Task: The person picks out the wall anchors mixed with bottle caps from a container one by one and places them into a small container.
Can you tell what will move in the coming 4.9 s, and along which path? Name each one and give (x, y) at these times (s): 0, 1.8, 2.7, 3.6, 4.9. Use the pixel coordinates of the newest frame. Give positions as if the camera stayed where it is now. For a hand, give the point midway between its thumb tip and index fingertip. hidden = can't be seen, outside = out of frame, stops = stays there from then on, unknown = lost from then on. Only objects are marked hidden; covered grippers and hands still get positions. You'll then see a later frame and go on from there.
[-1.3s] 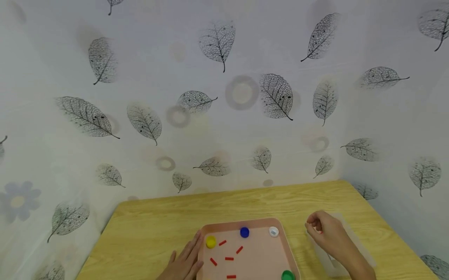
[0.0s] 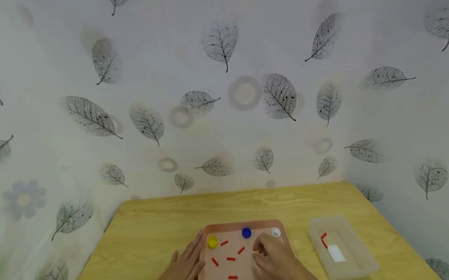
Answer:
red wall anchor: (233, 277) hidden (246, 257) (277, 231) (319, 218)
right hand: (255, 255) outside (250, 261) (280, 236) (322, 223)

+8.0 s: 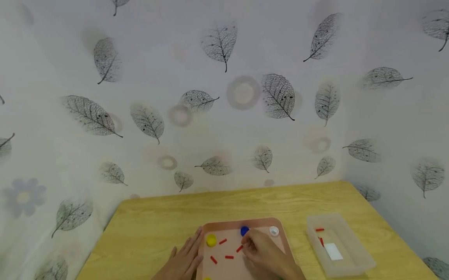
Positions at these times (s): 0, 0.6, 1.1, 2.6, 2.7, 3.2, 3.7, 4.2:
red wall anchor: (240, 248) (240, 248) (240, 248) (261, 232) (264, 230) (286, 220) (311, 216) (319, 217)

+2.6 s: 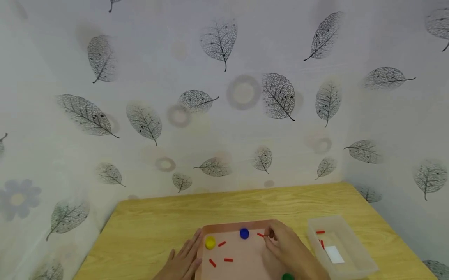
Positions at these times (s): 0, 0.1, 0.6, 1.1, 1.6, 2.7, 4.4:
red wall anchor: (261, 235) (264, 232) (287, 222) (312, 218) (320, 219) hidden (331, 242)
right hand: (267, 238) (271, 237) (292, 228) (316, 223) (324, 225) (299, 225) (239, 259)

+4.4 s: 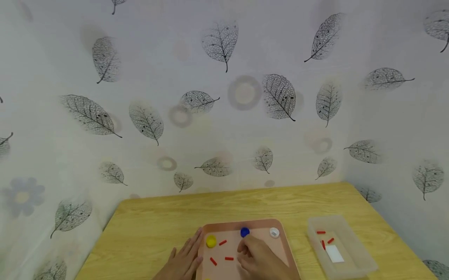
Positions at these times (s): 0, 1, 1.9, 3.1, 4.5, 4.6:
red wall anchor: (229, 259) (229, 258) (234, 256) (259, 241) (307, 218) (310, 218)
right hand: (240, 257) (231, 262) (238, 261) (264, 244) (311, 223) (312, 222)

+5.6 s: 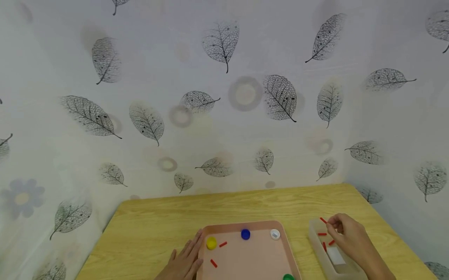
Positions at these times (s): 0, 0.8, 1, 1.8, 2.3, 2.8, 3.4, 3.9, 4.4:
red wall anchor: (323, 220) hidden hidden (328, 250) stops
right hand: (327, 225) (309, 225) (300, 228) (262, 238) (244, 245) unknown

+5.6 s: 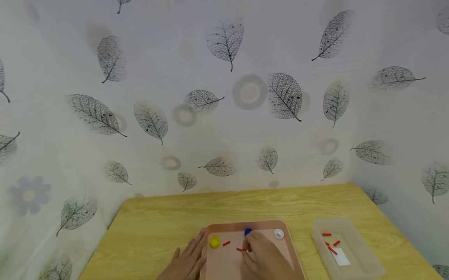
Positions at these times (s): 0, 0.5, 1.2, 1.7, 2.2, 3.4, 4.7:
red wall anchor: (240, 250) (256, 236) (279, 224) (299, 218) (317, 218) (339, 261) (339, 261)
right hand: (244, 253) (259, 240) (281, 230) (303, 222) (320, 222) (325, 224) (274, 234)

